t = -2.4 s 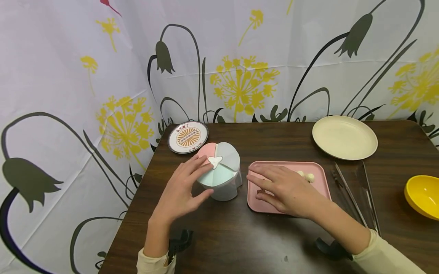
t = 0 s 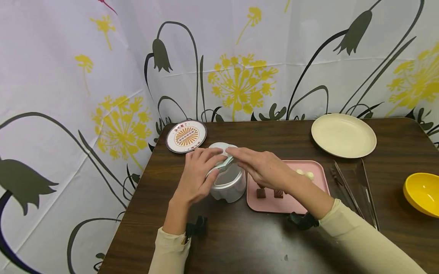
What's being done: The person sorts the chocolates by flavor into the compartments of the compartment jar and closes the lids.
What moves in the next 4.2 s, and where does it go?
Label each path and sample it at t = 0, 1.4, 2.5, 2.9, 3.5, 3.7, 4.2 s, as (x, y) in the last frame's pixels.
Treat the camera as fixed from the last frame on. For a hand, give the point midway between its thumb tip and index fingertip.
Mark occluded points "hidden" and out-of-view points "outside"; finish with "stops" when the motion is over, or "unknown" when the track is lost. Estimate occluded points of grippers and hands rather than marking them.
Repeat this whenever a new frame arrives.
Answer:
metal tongs: (361, 200) (361, 200) (356, 189) (355, 187) (342, 186) (339, 184) (333, 185)
right hand: (224, 159) (323, 169) (348, 188) (349, 188) (330, 183) (325, 184) (320, 186)

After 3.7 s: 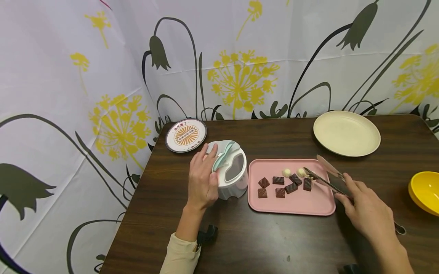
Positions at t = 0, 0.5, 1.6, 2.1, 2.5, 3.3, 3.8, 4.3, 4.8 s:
metal tongs: (344, 189) (338, 190) (332, 175) (280, 173) (265, 174) (270, 173) (303, 163) (330, 171) (334, 182)
round white chocolate: (311, 174) (311, 174) (301, 161) (248, 163) (237, 164) hidden hidden hidden hidden
right hand: (328, 184) (322, 186) (318, 173) (272, 173) (256, 175) (258, 173) (295, 162) (320, 173) (321, 181)

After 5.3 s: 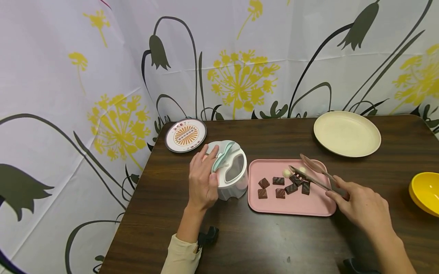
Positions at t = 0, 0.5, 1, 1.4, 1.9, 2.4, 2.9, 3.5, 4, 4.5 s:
metal tongs: (332, 185) (329, 185) (328, 182) (326, 174) (299, 172) (269, 176) (267, 177) (271, 174) (290, 171) (315, 172)
round white chocolate: (302, 170) (302, 170) (301, 169) (295, 157) (263, 156) (235, 165) (234, 167) hidden hidden hidden
right hand: (319, 183) (317, 184) (318, 183) (320, 177) (295, 176) (265, 180) (263, 180) (266, 177) (281, 172) (304, 173)

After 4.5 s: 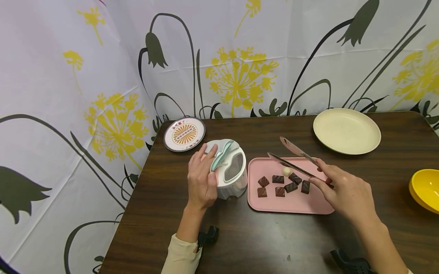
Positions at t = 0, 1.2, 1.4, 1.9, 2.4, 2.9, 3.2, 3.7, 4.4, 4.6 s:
metal tongs: (314, 170) (311, 181) (311, 181) (313, 176) (305, 172) (283, 176) (266, 176) (267, 176) (270, 175) (282, 173)
round white chocolate: (287, 171) (286, 171) (286, 169) (285, 163) (275, 154) (249, 162) (236, 165) (237, 164) hidden hidden
right hand: (303, 171) (301, 181) (301, 181) (302, 178) (299, 173) (276, 178) (263, 178) (261, 179) (265, 177) (275, 174)

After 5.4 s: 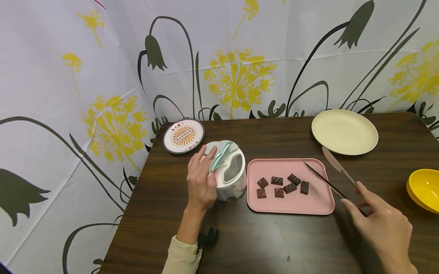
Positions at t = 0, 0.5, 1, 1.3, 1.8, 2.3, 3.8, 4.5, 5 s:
metal tongs: (353, 194) (386, 212) (383, 212) (383, 211) stops
right hand: (339, 191) (377, 207) (374, 206) (373, 207) (371, 208) (371, 208) (247, 167) (222, 156) (221, 158)

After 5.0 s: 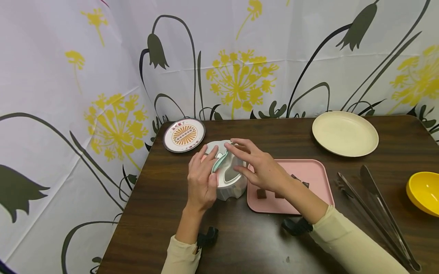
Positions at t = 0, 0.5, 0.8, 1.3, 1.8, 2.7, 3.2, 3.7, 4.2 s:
left hand: (209, 166) (214, 168) (217, 169) (218, 172) (219, 172) (216, 172) (213, 173) (216, 176) (208, 181)
right hand: (222, 158) (226, 161) (229, 162) (231, 167) (231, 168) (232, 169) (232, 170) (222, 185) (226, 178)

